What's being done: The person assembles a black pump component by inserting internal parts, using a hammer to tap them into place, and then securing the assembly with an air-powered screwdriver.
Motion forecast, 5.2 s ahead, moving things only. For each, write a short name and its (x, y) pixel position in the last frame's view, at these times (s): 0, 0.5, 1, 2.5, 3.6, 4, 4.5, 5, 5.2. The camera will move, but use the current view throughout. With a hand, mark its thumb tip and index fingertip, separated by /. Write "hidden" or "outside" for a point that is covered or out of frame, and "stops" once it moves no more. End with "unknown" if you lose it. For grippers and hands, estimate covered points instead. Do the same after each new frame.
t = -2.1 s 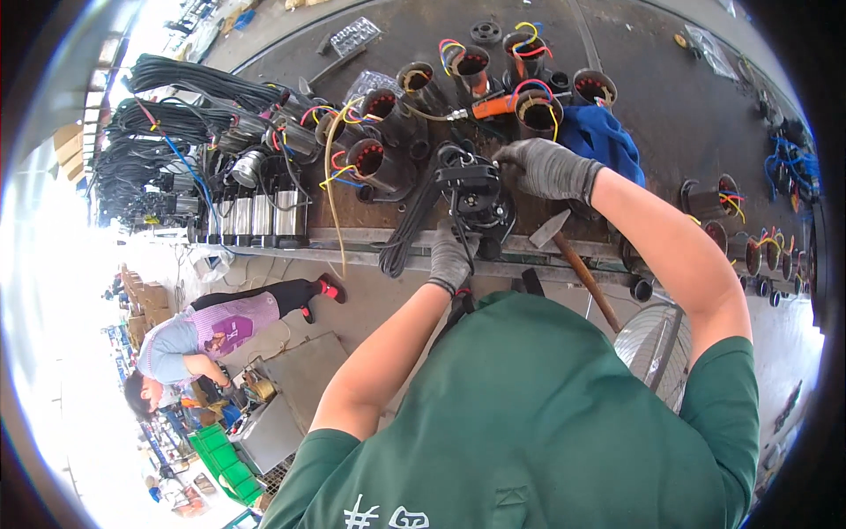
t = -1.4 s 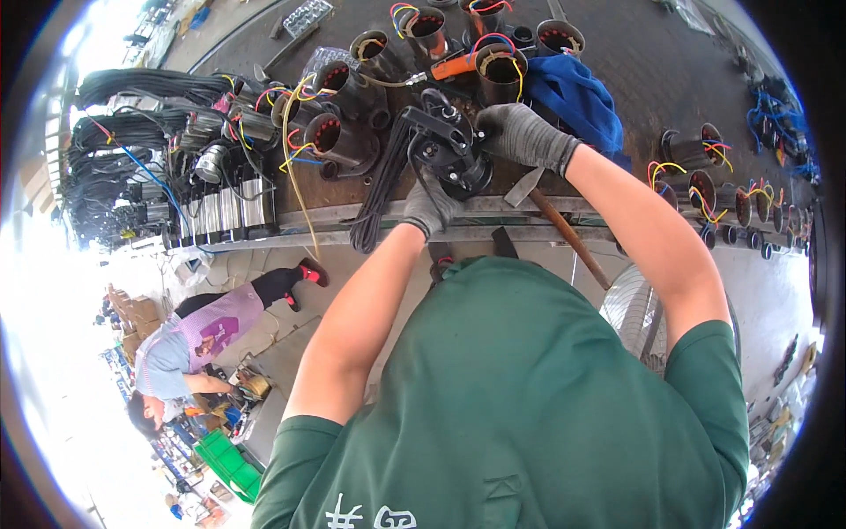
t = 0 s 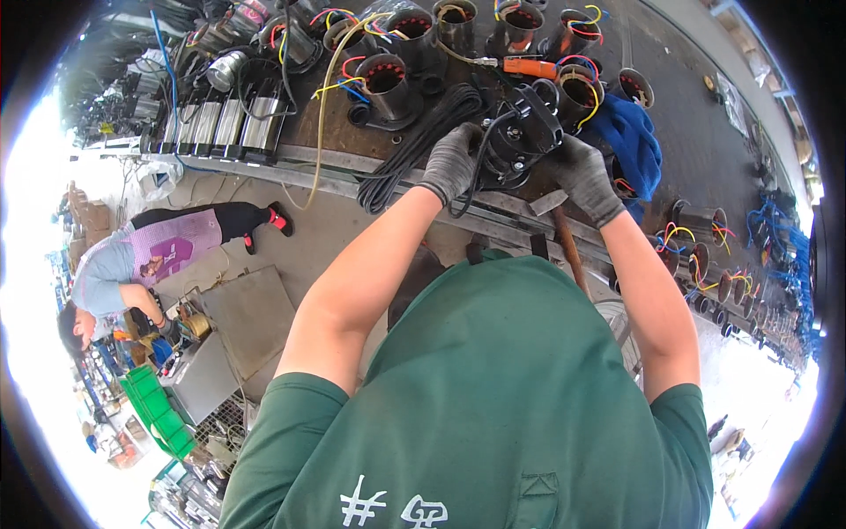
black pump assembly with power cord: (517, 136) (532, 132) (536, 135) (525, 150) stops
orange air screwdriver with hose: (529, 66) (529, 66) (529, 66) (533, 84) (524, 26) (538, 55) (564, 60) (625, 62) (631, 63)
left hand: (480, 146)/(480, 137) (495, 123)/(487, 111) (496, 122)/(494, 112) (489, 67)/(492, 73) outside (511, 36)/(507, 26) (541, 58)/(538, 33) (606, 95)/(597, 27) (659, 80)/(648, 7)
right hand: (548, 160)/(546, 146) (572, 147)/(568, 134) (576, 150)/(573, 136) (564, 166)/(565, 145) (558, 61)/(564, 14) (561, 105)/(561, 56) (607, 117)/(590, 87) (598, 96)/(601, 61) (595, 99)/(604, 69)

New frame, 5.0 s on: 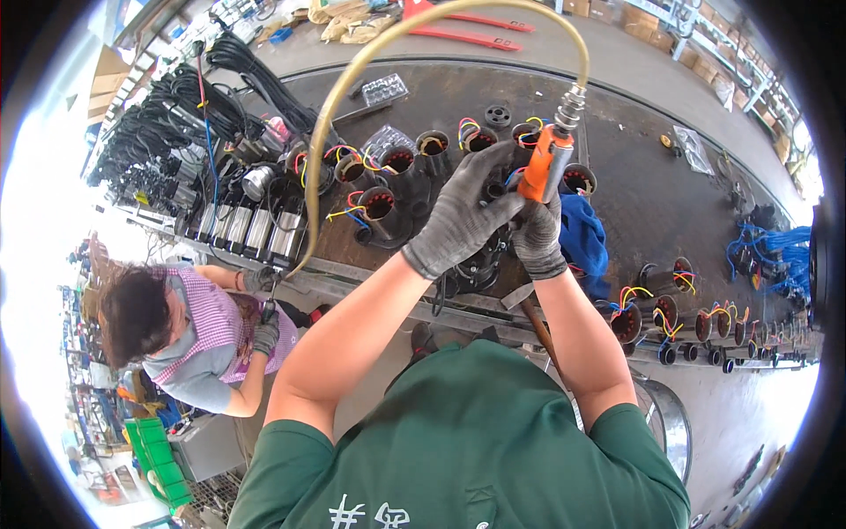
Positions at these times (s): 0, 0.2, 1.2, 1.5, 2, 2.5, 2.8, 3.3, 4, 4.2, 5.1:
black pump assembly with power cord: (478, 263) (478, 263) (478, 263) (476, 251) (475, 252) (476, 251) (476, 252) (481, 244) (478, 243) (487, 250) (485, 253)
orange air screwdriver with hose: (545, 165) (550, 165) (550, 186) (519, 180) (527, 177) (528, 175) (524, 172) (553, 173) (485, 168) (481, 179) (503, 181)
left hand: (517, 202)/(507, 151) (549, 178)/(536, 120) (485, 211)/(481, 170) (480, 236)/(475, 207) (478, 231)/(479, 213) (479, 232)/(477, 216) (479, 230)/(478, 214) (485, 232)/(480, 214) (460, 238)/(461, 221) (468, 238)/(472, 229) (471, 240)/(476, 230)
right hand: (519, 203)/(524, 172) (521, 205)/(531, 177) (507, 219)/(508, 178) (491, 218)/(488, 180) (493, 209)/(496, 177) (491, 209)/(494, 176) (492, 216)/(490, 183) (522, 219)/(512, 185) (442, 204)/(445, 167) (437, 212)/(448, 180) (457, 210)/(462, 177)

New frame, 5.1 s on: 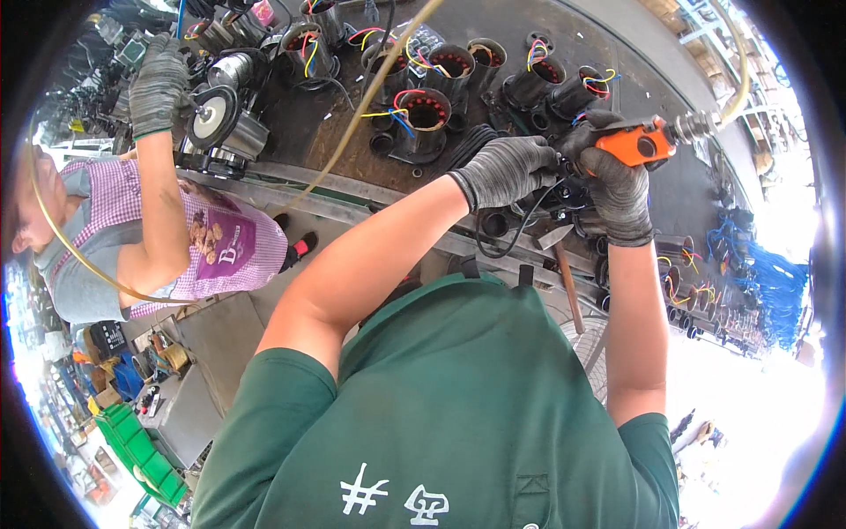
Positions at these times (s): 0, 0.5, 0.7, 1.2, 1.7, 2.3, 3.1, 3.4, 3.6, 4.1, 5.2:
black pump assembly with power cord: (555, 196) (539, 195) (543, 195) (549, 191) (559, 181) (547, 181) (546, 187) (543, 186) (540, 190) (603, 236) (600, 242)
orange air screwdriver with hose: (633, 143) (631, 153) (632, 157) (636, 182) (639, 182) (632, 119) (631, 119) (635, 129) (633, 128) (695, 159) (640, 163)
left hand: (548, 179)/(551, 168) (493, 221)/(479, 208) (506, 232)/(487, 229) (511, 214)/(504, 203) (550, 208)/(550, 191) (557, 155)/(563, 148) (516, 176)/(521, 171) (553, 163)/(556, 154) (564, 162)/(570, 152) (603, 186)/(611, 177) (568, 187)/(590, 158)
right hand: (584, 156)/(583, 117) (582, 156)/(588, 121) (582, 156)/(585, 124) (598, 178)/(606, 144) (591, 178)/(600, 142) (589, 115)/(604, 92) (596, 116)/(604, 98) (604, 125)/(612, 104) (602, 124)/(608, 99) (655, 165)/(654, 125) (610, 190)/(612, 157)

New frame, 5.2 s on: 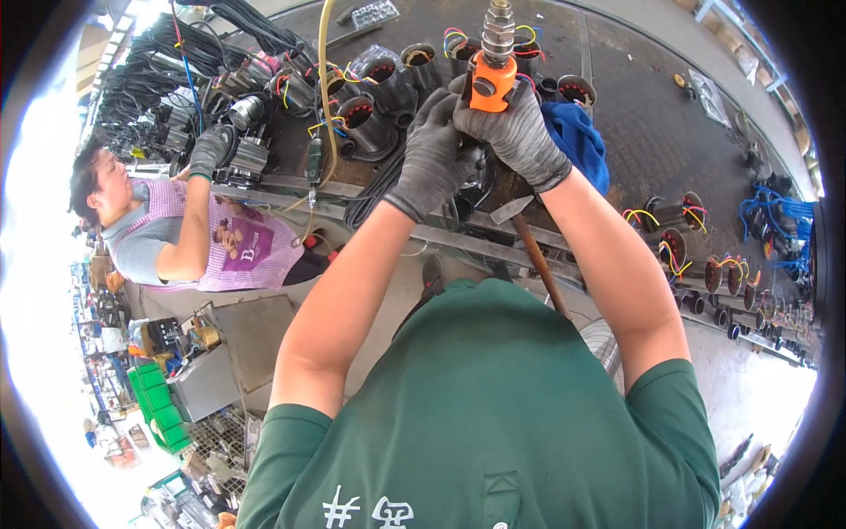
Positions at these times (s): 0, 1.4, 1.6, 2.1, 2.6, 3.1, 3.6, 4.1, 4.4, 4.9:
black pump assembly with power cord: (473, 179) (459, 146) (461, 151) (461, 142) (460, 143) (460, 141) (441, 145) (458, 141) stops
orange air screwdriver with hose: (492, 83) (494, 82) (482, 83) (501, 85) (497, 75) (504, 76) (513, 85) (523, 98) (526, 94) (553, 119)
left hand: (471, 145)/(474, 107) (546, 180)/(556, 170) (544, 184)/(554, 175) (543, 182)/(554, 173) (537, 186)/(548, 174) (542, 187)/(552, 170) (502, 228)/(505, 222) (470, 153)/(476, 124) (482, 147)/(487, 145) (468, 171)/(463, 141)
right hand: (454, 119)/(455, 90) (462, 114)/(455, 82) (448, 119)/(449, 83) (458, 118)/(461, 88) (459, 113)/(460, 86) (463, 110)/(467, 85) (470, 109)/(479, 86) (484, 124)/(490, 91) (498, 116)/(505, 99) (505, 136)/(510, 118)

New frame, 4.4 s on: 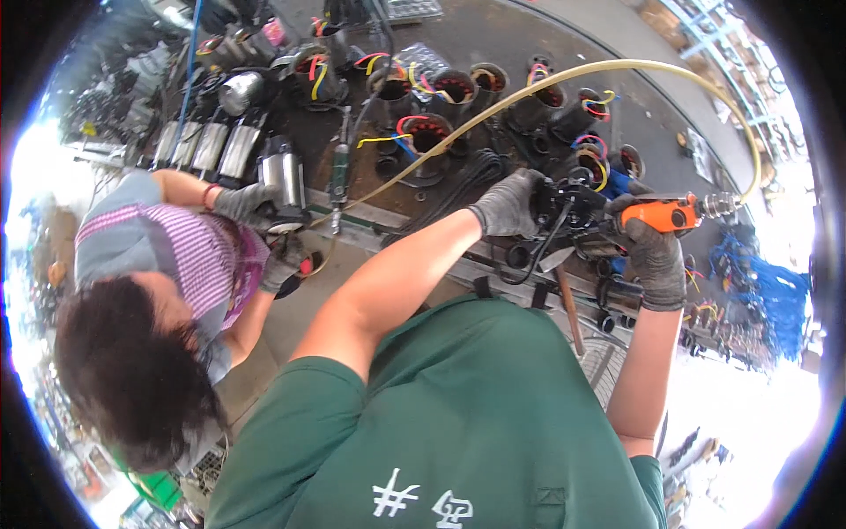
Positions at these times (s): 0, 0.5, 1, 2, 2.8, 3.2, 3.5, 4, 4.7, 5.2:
black pump assembly with power cord: (566, 209) (572, 217) (561, 221) (566, 220) (573, 219) (558, 218) (554, 217) (576, 216) (578, 226) (575, 224)
orange air screwdriver with hose: (660, 214) (665, 238) (646, 243) (640, 220) (652, 195) (628, 157) (627, 157) (662, 130) (629, 142) (612, 132)
left hand: (557, 207)/(560, 205) (545, 230)/(542, 196) (551, 237)/(546, 201) (557, 241)/(552, 222) (562, 211)/(562, 196) (560, 190)/(567, 186) (558, 191)/(564, 186) (582, 174)/(585, 167) (576, 187)/(576, 175) (572, 184)/(579, 171)
right hand: (639, 227)/(629, 199) (621, 232)/(626, 215) (594, 231)/(606, 218) (599, 213)/(608, 186) (600, 185)/(616, 152) (581, 155)/(600, 132) (595, 158)/(597, 136) (618, 121)/(624, 116) (614, 154)/(620, 139) (596, 158)/(597, 139)

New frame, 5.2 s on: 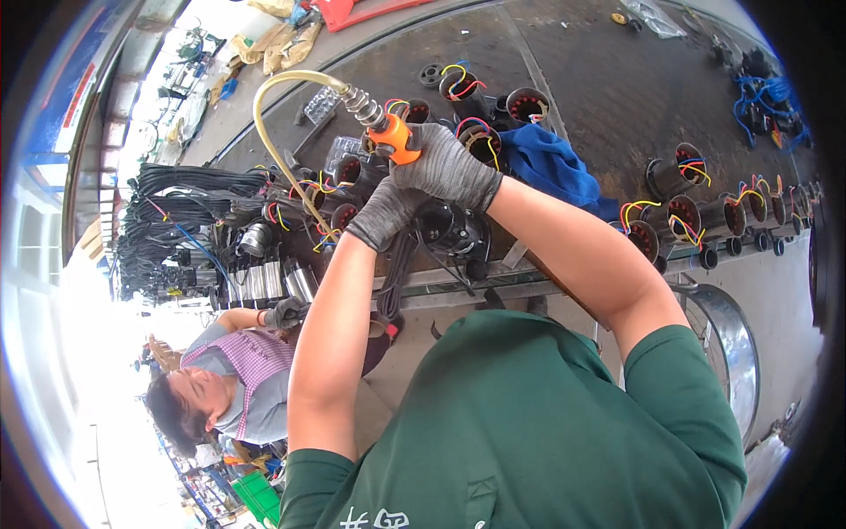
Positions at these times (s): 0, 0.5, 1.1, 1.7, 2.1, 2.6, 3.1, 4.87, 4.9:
orange air screwdriver with hose: (394, 138) (389, 140) (389, 144) (387, 143) (378, 130) (429, 98) (442, 113) (420, 122) (420, 122)
left hand: (438, 189)/(442, 170) (441, 194)/(440, 167) (446, 195)/(443, 168) (445, 192)/(443, 164) (447, 191)/(445, 163) (427, 191)/(425, 177) (425, 235)/(404, 211) (461, 228)/(453, 194) (455, 235)/(451, 198)
right hand: (393, 176)/(388, 157) (388, 173)/(387, 157) (389, 176)/(383, 155) (391, 178)/(385, 159) (388, 171)/(378, 147) (439, 119)/(447, 101) (467, 128)/(461, 105) (461, 241)/(455, 207) (453, 238)/(444, 207)

